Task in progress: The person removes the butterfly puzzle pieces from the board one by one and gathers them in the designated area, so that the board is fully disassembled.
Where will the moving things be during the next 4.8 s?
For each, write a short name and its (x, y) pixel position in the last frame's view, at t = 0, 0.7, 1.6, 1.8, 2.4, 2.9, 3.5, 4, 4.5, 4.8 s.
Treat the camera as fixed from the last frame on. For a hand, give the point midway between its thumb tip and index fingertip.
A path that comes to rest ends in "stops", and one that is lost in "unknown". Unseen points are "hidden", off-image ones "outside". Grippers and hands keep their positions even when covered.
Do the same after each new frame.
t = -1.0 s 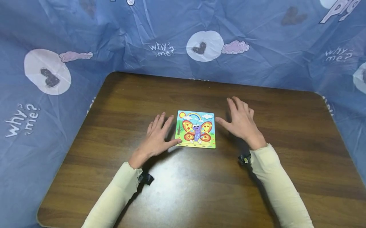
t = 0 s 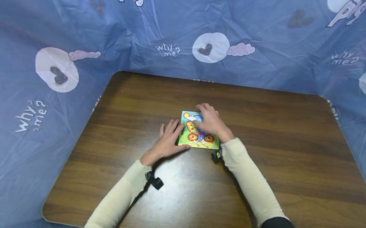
right hand: (192, 114) (187, 117) (185, 118) (185, 118) (183, 117) stops

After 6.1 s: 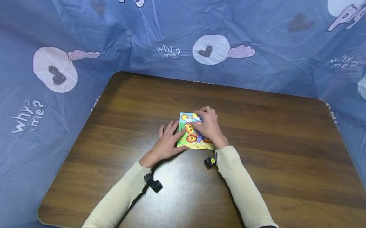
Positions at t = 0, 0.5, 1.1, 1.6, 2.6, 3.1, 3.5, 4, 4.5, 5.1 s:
sun corner puzzle piece: (197, 118) (208, 118) (224, 119) (236, 119) (239, 122) stops
right hand: (189, 117) (200, 118) (215, 119) (228, 118) (230, 121) (229, 120) (224, 115) (206, 113) (194, 114) (186, 118)

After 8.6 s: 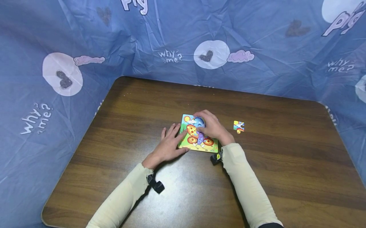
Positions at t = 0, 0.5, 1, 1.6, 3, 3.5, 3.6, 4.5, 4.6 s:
blue rainbow puzzle piece: (200, 122) (199, 123) (199, 123) (199, 124) (228, 122) (247, 124) (250, 125) (255, 128) (255, 128)
right hand: (192, 122) (194, 123) (194, 122) (192, 125) (218, 122) (235, 123) (238, 124) (245, 127) (245, 126)

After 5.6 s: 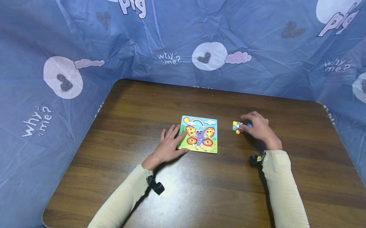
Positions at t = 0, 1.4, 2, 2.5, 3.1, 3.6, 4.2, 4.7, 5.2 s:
cloud and wing corner puzzle piece: (210, 125) (210, 125) (210, 126) (210, 125) (210, 124) (211, 124) (216, 123) (238, 123) (255, 125)
right hand: (236, 121) (200, 129) (200, 130) (200, 129) (202, 124) (203, 125) (207, 123) (229, 123) (245, 125)

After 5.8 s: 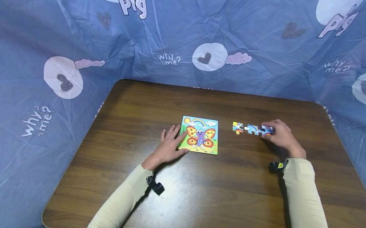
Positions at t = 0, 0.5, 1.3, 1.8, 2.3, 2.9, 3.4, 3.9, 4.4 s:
right hand: (256, 129) (260, 131) (259, 131) (259, 130) (249, 123) (215, 120) (198, 124) (187, 127) (186, 131)

